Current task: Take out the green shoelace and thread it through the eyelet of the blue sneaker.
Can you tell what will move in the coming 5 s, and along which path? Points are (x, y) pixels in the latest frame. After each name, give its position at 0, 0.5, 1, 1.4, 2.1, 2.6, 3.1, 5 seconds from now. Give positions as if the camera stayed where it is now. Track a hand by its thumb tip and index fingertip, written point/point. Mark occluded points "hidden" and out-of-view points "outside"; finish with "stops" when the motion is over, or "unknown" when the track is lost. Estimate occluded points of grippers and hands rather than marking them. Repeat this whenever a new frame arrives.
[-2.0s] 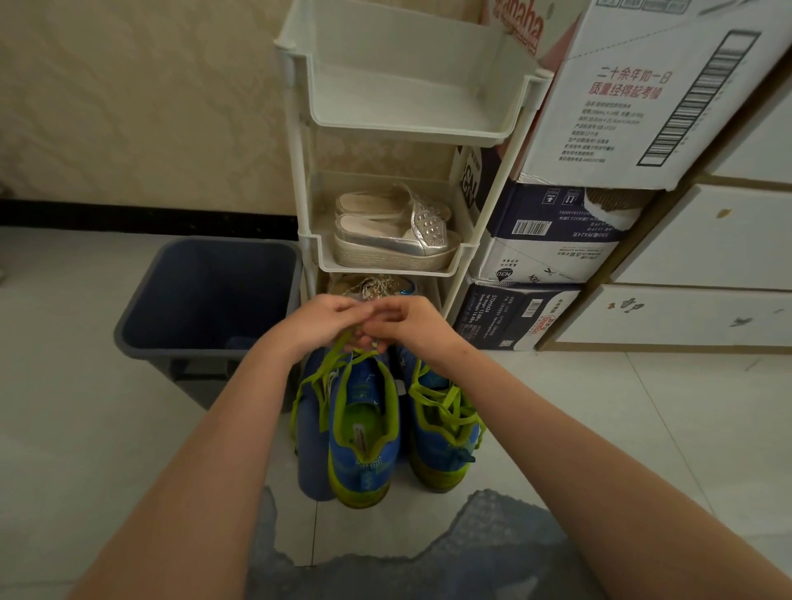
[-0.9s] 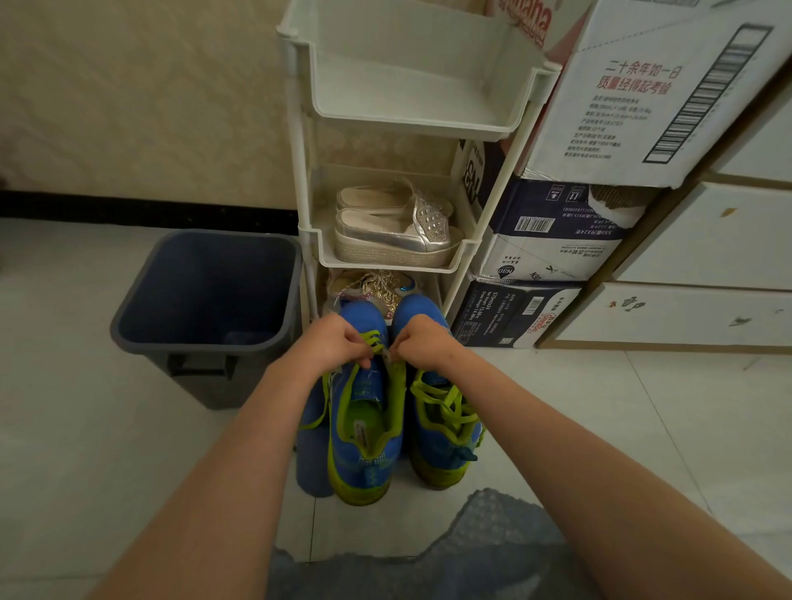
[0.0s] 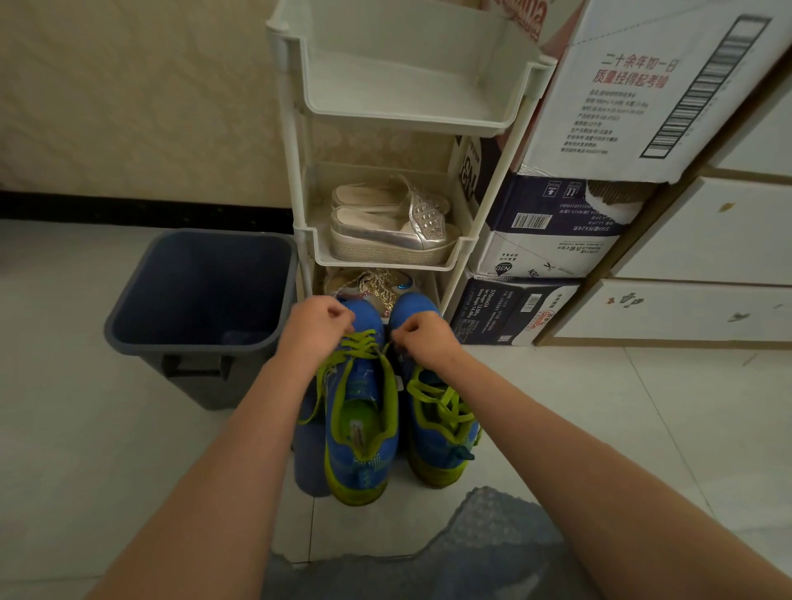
green shoelace: (355, 349) (356, 349) (358, 350) (358, 350) (360, 348) (350, 347) (345, 349) (310, 402)
left hand: (345, 311)/(351, 318) (343, 344)/(334, 359) (338, 330)/(333, 347) (345, 342)/(346, 341) (350, 335)/(337, 349) (337, 365)/(338, 364) (329, 367)/(336, 367) (321, 367)/(319, 374)
right hand: (400, 326)/(405, 342) (402, 297)/(397, 302) (448, 289)/(457, 295) (385, 348)/(388, 350) (391, 292)/(402, 322) (366, 358)/(356, 353) (358, 355)/(354, 357) (307, 372)/(300, 372)

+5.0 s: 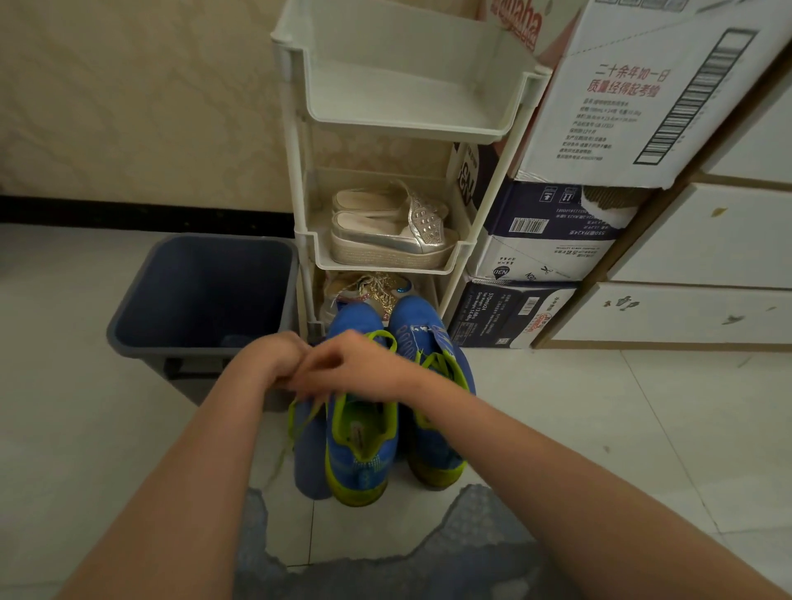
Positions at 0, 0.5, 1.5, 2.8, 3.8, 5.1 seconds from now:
green shoelace: (312, 403) (351, 353) (348, 355) (347, 355) (351, 354) (335, 358)
left hand: (323, 369)/(320, 377) (291, 390)/(305, 400) (342, 374)/(346, 366) (337, 366)/(335, 378) (328, 279)/(346, 283) (386, 279)/(393, 304)
right hand: (309, 374)/(302, 374) (371, 354)/(395, 355) (355, 355)/(353, 354) (352, 352)/(358, 354) (375, 293)/(361, 321) (328, 335)/(319, 339)

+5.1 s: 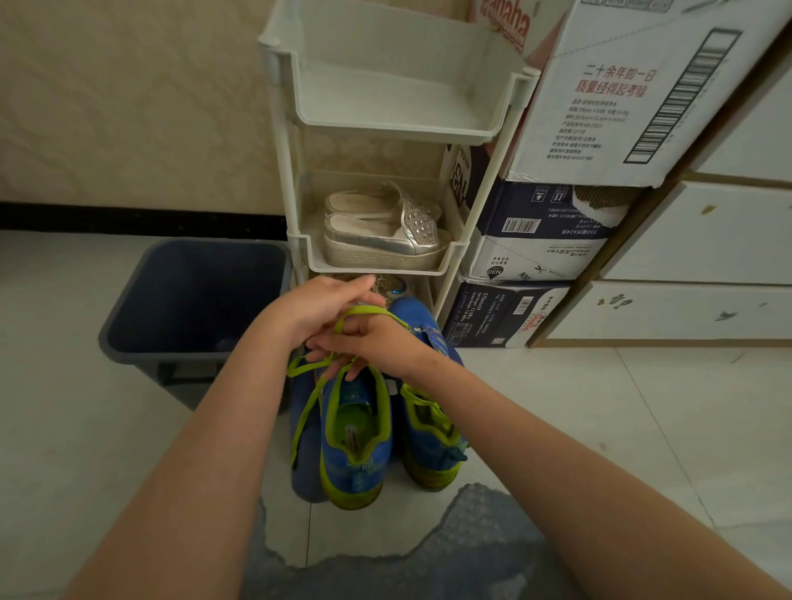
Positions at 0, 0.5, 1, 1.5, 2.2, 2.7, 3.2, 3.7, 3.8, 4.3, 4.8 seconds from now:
green shoelace: (328, 361) (320, 377) (318, 369) (356, 355) (366, 346) (366, 343) (370, 352) (370, 349) (368, 346) (356, 353) (356, 351)
left hand: (377, 282)/(385, 306) (407, 315)/(405, 315) (374, 304)/(374, 306) (349, 356)/(354, 356) (371, 362)/(370, 361) (377, 366)/(375, 356) (381, 362)/(375, 346) (378, 361)/(371, 344) (371, 347)/(368, 338) (298, 355)/(303, 354) (333, 365)/(327, 346)
right hand: (321, 338)/(312, 342) (328, 339)/(319, 350) (327, 347)/(325, 347) (379, 372)/(399, 370) (395, 358)/(397, 356) (390, 361)/(399, 360) (383, 348)/(391, 372) (387, 349)/(386, 363) (396, 341)/(393, 355) (507, 247)/(500, 244) (396, 347)/(402, 353)

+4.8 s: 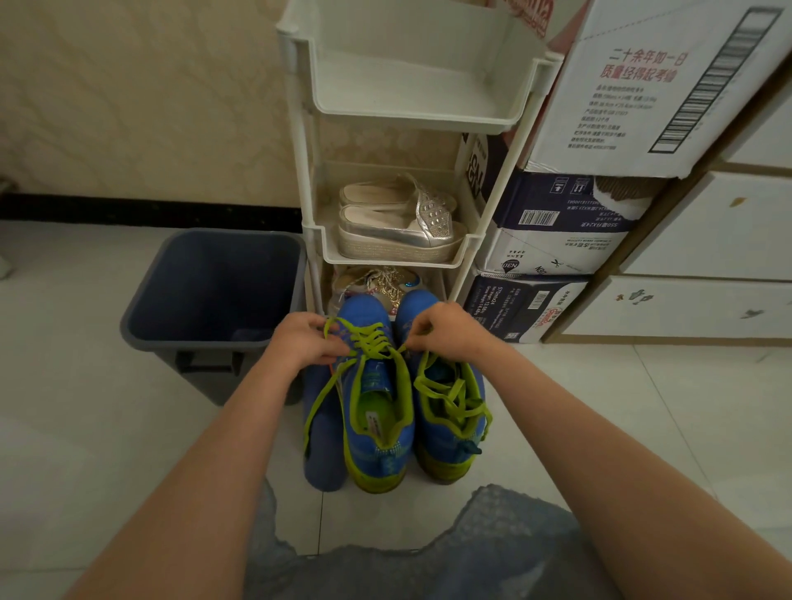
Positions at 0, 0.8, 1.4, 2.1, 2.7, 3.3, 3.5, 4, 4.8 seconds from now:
green shoelace: (370, 343) (376, 348) (381, 346) (371, 344) (372, 344) (373, 344) (362, 344) (352, 365) (351, 362)
left hand: (347, 355)/(341, 337) (366, 340)/(377, 341) (355, 343)/(381, 352) (358, 338)/(357, 337) (365, 359)/(354, 354) (359, 366)/(346, 363) (350, 367)/(349, 368) (346, 365)/(349, 365) (344, 367)/(345, 372)
right hand: (410, 339)/(415, 345) (417, 326)/(407, 320) (424, 320)/(426, 325) (395, 346)/(402, 354) (410, 347)/(422, 352) (390, 325)/(389, 308) (377, 349)/(373, 326) (366, 363)/(358, 354) (363, 357)/(356, 349)

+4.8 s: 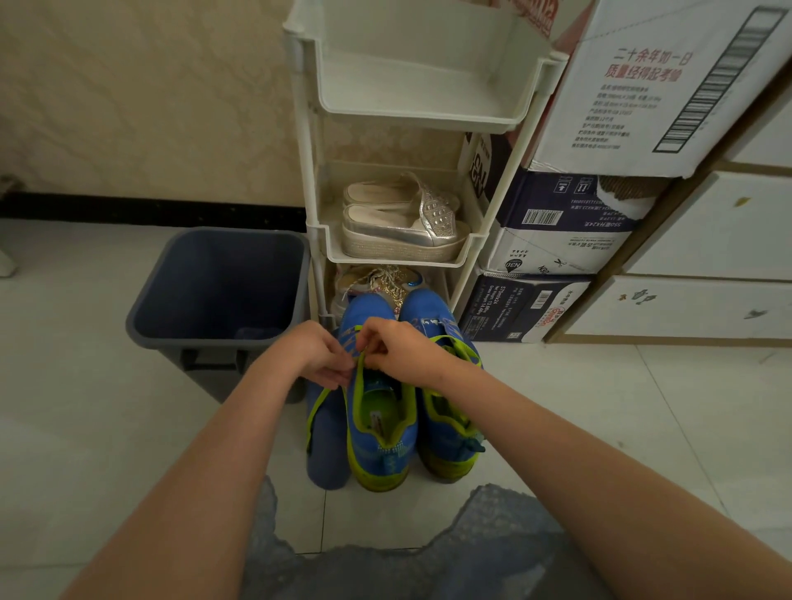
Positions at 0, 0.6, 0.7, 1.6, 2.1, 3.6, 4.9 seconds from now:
green shoelace: (355, 360) (375, 338) (375, 337) (372, 350) (370, 350) stops
left hand: (347, 365)/(349, 370) (318, 363)/(327, 377) (315, 366)/(323, 380) (357, 365)/(357, 370) (304, 399)/(305, 405) (344, 375)/(340, 372) (355, 361)/(350, 382)
right hand: (367, 356)/(360, 348) (305, 383)/(302, 375) (303, 391)/(296, 382) (424, 341)/(404, 345) (405, 361)/(397, 351) (362, 350)/(369, 363) (361, 358)/(369, 360)

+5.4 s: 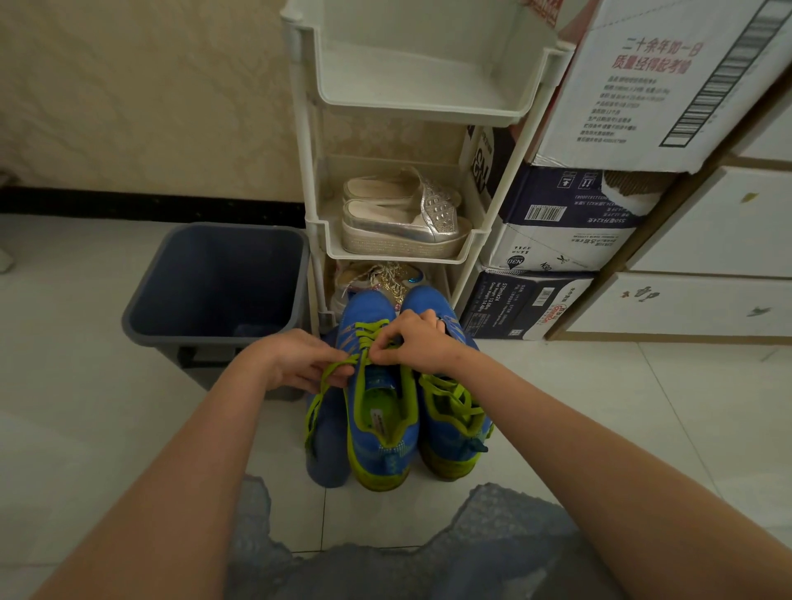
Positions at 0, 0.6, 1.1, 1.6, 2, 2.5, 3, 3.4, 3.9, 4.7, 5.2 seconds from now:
green shoelace: (364, 345) (369, 345) (367, 346) (368, 346) (357, 359) (328, 389) (371, 340) (370, 341) (374, 343) (363, 355) (364, 351)
blue sneaker with green trim: (380, 393) (381, 393) (381, 393) (380, 393) (379, 394) (379, 396) (379, 395) (379, 395) (380, 396) (365, 402) (364, 402)
left hand: (351, 359)/(351, 368) (360, 359)/(355, 370) (347, 365)/(347, 372) (356, 361)/(355, 372) (335, 367)/(343, 394) (339, 379)/(338, 384) (328, 268)/(363, 288) (350, 252)/(371, 245) (382, 288)/(390, 301) (373, 336)/(397, 333) (367, 328)/(393, 325)
right hand: (365, 353)/(368, 353) (378, 339)/(381, 348) (382, 345)/(372, 352) (372, 347)/(375, 351) (357, 332)/(355, 341) (338, 361)/(355, 357) (362, 291)/(358, 315) (374, 330)/(369, 334) (391, 359)/(416, 362) (398, 330)/(389, 349) (381, 334)/(379, 346)

